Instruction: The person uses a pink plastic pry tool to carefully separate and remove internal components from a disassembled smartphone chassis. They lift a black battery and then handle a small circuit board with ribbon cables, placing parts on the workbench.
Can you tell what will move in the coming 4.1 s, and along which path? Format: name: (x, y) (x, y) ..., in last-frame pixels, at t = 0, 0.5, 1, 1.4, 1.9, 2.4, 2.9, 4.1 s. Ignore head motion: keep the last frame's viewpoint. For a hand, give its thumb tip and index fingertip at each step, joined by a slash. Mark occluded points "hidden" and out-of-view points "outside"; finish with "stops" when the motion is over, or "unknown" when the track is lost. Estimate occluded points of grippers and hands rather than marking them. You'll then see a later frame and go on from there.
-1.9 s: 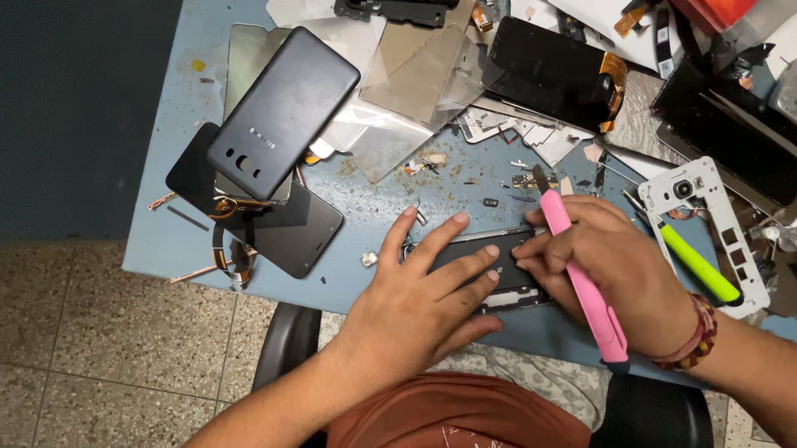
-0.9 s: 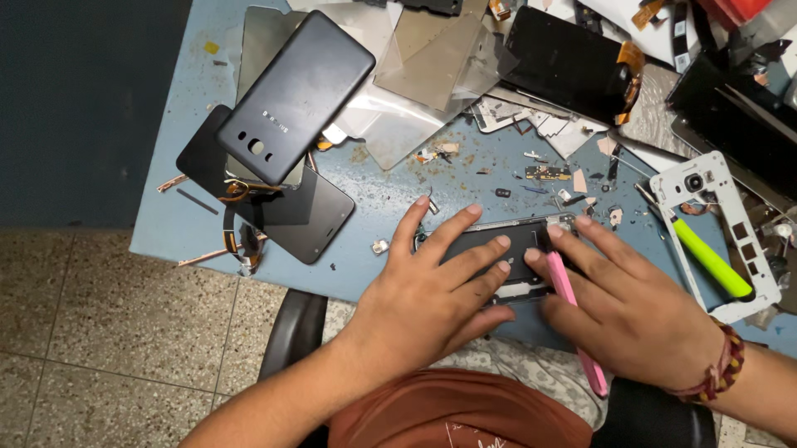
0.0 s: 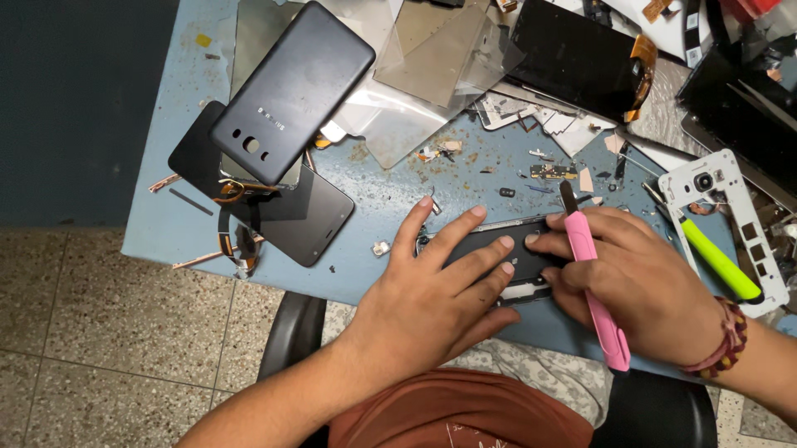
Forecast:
pink utility knife: (595, 280) (595, 269) (611, 282) (711, 318) (606, 363) (547, 388) (542, 384) (509, 312)
left hand: (512, 327)/(504, 276) (510, 325)/(503, 275) (512, 323)/(505, 272) (510, 339)/(514, 279) (445, 337)/(443, 254) (448, 326)/(440, 254) (444, 322)/(437, 255) (460, 324)/(451, 265)
right hand: (547, 288)/(564, 274) (545, 262)/(572, 257) (571, 287)/(590, 284) (646, 326)/(657, 311) outside/(601, 440) (564, 380)/(541, 363) (564, 378)/(549, 366) (510, 285)/(484, 259)

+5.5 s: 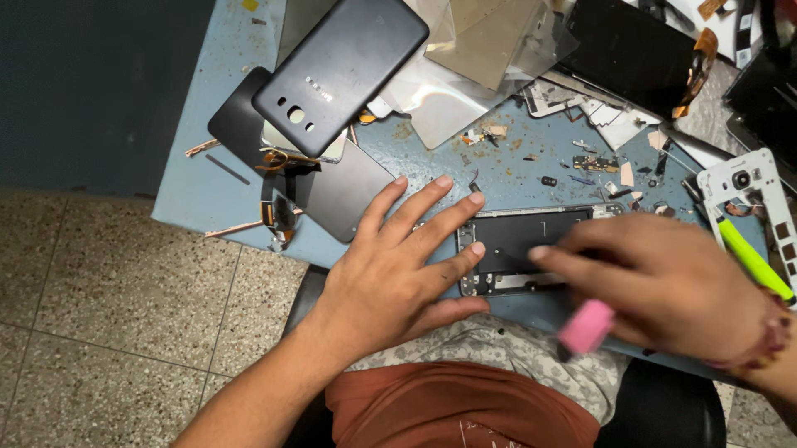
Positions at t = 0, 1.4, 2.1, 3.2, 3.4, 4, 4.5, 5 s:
pink utility knife: (589, 324) (567, 373) (538, 400) (482, 361) (480, 365) (475, 360) (473, 359) (479, 352)
right hand: (571, 316)/(543, 259) (528, 363)/(546, 349) (530, 398)/(512, 382) (495, 376)/(484, 352) (495, 379)/(478, 355) (491, 376)/(487, 355) (487, 374)/(486, 350) (487, 374)/(474, 362)

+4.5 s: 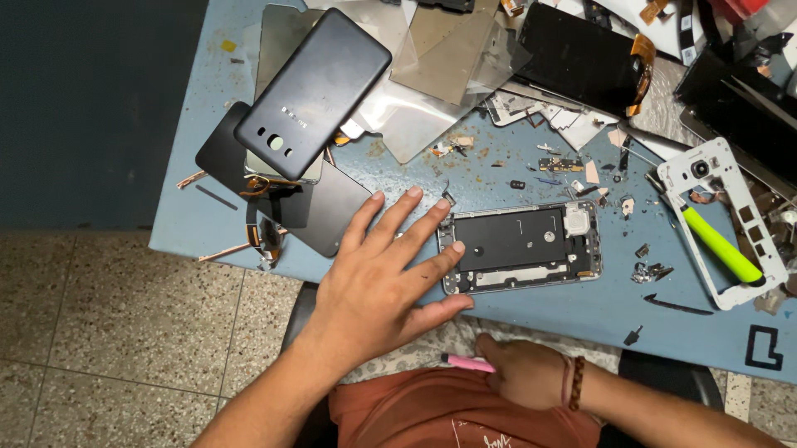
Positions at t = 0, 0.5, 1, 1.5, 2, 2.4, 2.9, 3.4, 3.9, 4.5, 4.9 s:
pink utility knife: (478, 365) (484, 357) (493, 357) (531, 411) (557, 396) (578, 384) (631, 374) (591, 355) (558, 346) (542, 347) (585, 374)
left hand: (467, 306)/(455, 250) (466, 306)/(455, 249) (466, 305)/(454, 249) (464, 307)/(452, 252) (466, 316)/(471, 257) (464, 308)/(470, 262) (466, 308)/(470, 257) stops
right hand: (493, 379)/(490, 355) (493, 379)/(480, 368) (499, 376)/(488, 360) (534, 427)/(514, 410) (552, 416)/(524, 391) (556, 401)/(534, 398) (550, 386)/(574, 373) (539, 334)/(554, 323) (517, 322)/(529, 315) (510, 328)/(510, 318) (551, 329)/(534, 311)

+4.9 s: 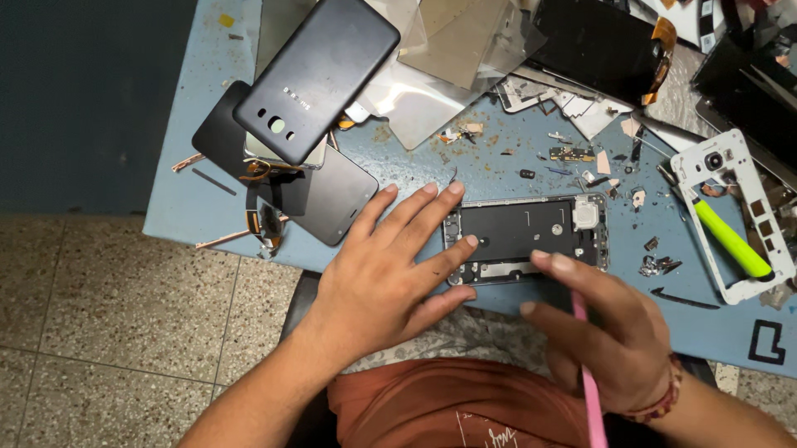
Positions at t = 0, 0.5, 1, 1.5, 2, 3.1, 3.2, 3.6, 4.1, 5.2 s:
pink utility knife: (588, 367) (540, 288) (531, 288) (521, 286) (519, 287) (516, 281) (516, 280) (525, 282) stops
right hand: (553, 321)/(538, 304) (499, 283)/(492, 244) (492, 276)/(489, 247) (489, 271)/(486, 239) (489, 274)/(484, 239) (489, 271)/(486, 240) (489, 272)/(488, 242) (491, 275)/(491, 247) (491, 265)/(490, 243) (505, 274)/(482, 249)

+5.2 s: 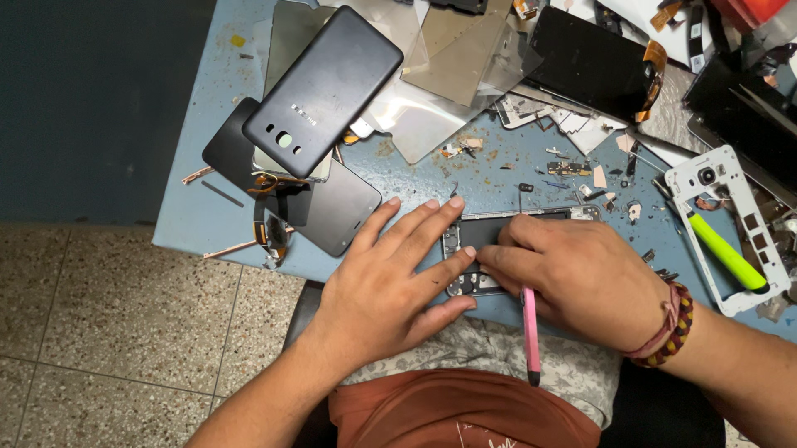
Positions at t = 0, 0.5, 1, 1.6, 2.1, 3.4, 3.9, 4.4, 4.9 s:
pink utility knife: (528, 295) (525, 287) (527, 284) (539, 289) (583, 276) (595, 265) (598, 262) (611, 282) (612, 272)
right hand: (505, 285)/(483, 260) (487, 273)/(484, 247) (496, 274)/(484, 248) (507, 275)/(491, 247) (533, 256)/(547, 239) (552, 246)/(562, 225) (564, 254)/(550, 224) (606, 271)/(552, 232) (596, 270)/(548, 229)

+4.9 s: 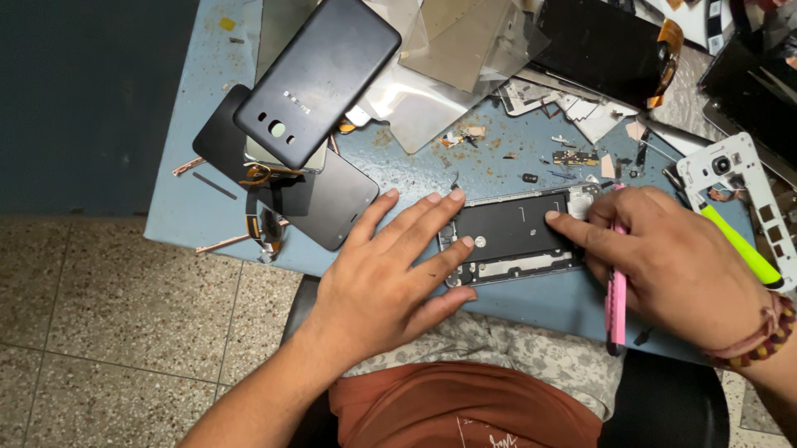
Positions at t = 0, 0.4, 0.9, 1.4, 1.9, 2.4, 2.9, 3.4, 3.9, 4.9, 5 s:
pink utility knife: (618, 264) (626, 263) (712, 230) (675, 288) (651, 297) (635, 307) (659, 309) (574, 273) (579, 261) (704, 274) (700, 292)
left hand: (470, 296)/(465, 246) (469, 299)/(464, 248) (466, 296)/(462, 246) (493, 310)/(493, 252) (514, 301)/(510, 227) (515, 292)/(509, 229) (516, 295)/(510, 234) (519, 288)/(507, 238) (520, 288)/(510, 239) (524, 293)/(520, 247) (525, 294)/(518, 247)
right hand: (601, 262)/(552, 220) (598, 260)/(560, 212) (666, 223)/(657, 211) (613, 285)/(620, 264) (591, 289)/(597, 275) (597, 298)/(588, 281) (602, 272)/(593, 256) (560, 248)/(550, 208) (557, 241)/(557, 220) (685, 259)/(640, 253) (636, 262)/(631, 268)

